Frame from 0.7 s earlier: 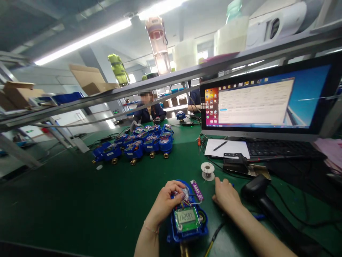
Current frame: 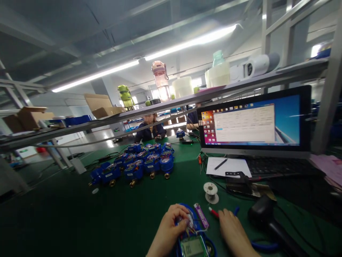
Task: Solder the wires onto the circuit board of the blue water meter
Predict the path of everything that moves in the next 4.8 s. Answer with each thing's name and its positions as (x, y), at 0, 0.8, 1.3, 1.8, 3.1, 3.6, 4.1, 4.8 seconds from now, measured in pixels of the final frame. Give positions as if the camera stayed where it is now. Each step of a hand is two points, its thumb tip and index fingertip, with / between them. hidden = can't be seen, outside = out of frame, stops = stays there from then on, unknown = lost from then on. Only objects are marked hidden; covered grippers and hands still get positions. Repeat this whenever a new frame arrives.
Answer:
small flat red pack: (214, 212) (204, 202) (206, 226) stops
right hand: (226, 220)/(217, 218) (201, 205)/(198, 214) (199, 210)/(209, 232) (202, 213)/(214, 233) (198, 218)/(207, 227) (201, 229)/(204, 227) (195, 209)/(206, 227) (198, 217)/(207, 228)

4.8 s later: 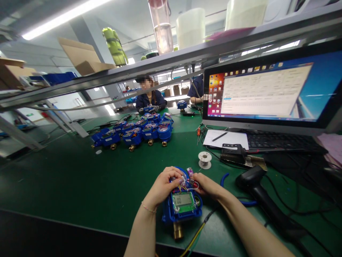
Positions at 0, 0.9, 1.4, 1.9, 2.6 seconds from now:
right hand: (189, 178)/(196, 187) (191, 177)/(198, 188) (192, 177)/(198, 188) (193, 174)/(199, 190) (194, 172)/(197, 188)

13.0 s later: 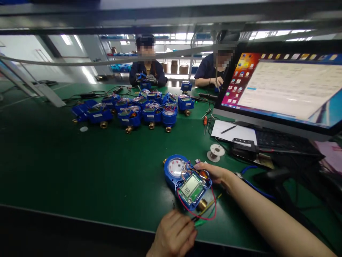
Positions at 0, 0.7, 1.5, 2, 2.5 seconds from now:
blue water meter with open LCD circuit board: (187, 183) (189, 182) (189, 179) (189, 178) (193, 178)
left hand: (193, 231)/(197, 227) (176, 209)/(170, 206) (180, 180)/(176, 182) (182, 180)/(176, 179) (188, 188)/(180, 190)
right hand: (194, 168)/(193, 173) (208, 207)/(218, 179) (196, 204)/(206, 165) (198, 202)/(204, 163) (202, 200)/(202, 160)

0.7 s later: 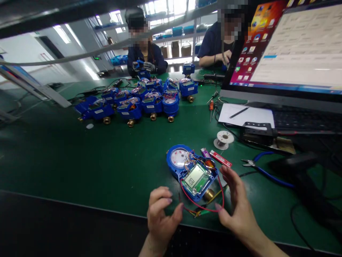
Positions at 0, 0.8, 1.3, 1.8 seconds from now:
left hand: (178, 202)/(170, 200) (181, 173)/(177, 174) (183, 172)/(177, 171) (190, 181)/(180, 183)
right hand: (214, 199)/(225, 169) (201, 195)/(211, 154) (202, 193)/(208, 152) (207, 191)/(205, 150)

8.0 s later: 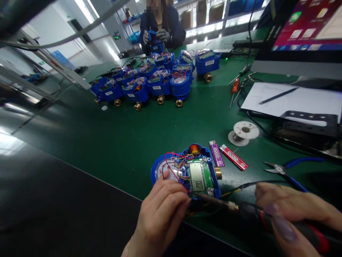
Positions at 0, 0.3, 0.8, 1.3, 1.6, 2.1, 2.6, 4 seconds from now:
black and red soldering iron: (262, 216) (265, 219) (269, 218) (268, 219) (273, 219) (263, 217) (267, 219) (265, 214)
left hand: (184, 200)/(191, 202) (186, 200)/(191, 203) (186, 200)/(193, 202) (187, 200)/(193, 204) (186, 199)/(192, 203) (184, 199)/(192, 204) (184, 200)/(190, 202) (187, 199)/(192, 209)
right hand: (268, 209)/(281, 225) (272, 213)/(291, 235) (275, 209)/(281, 224) (274, 210)/(277, 226) (274, 209)/(295, 232) (267, 204)/(271, 221) (274, 210)/(297, 237) (271, 208)/(278, 222)

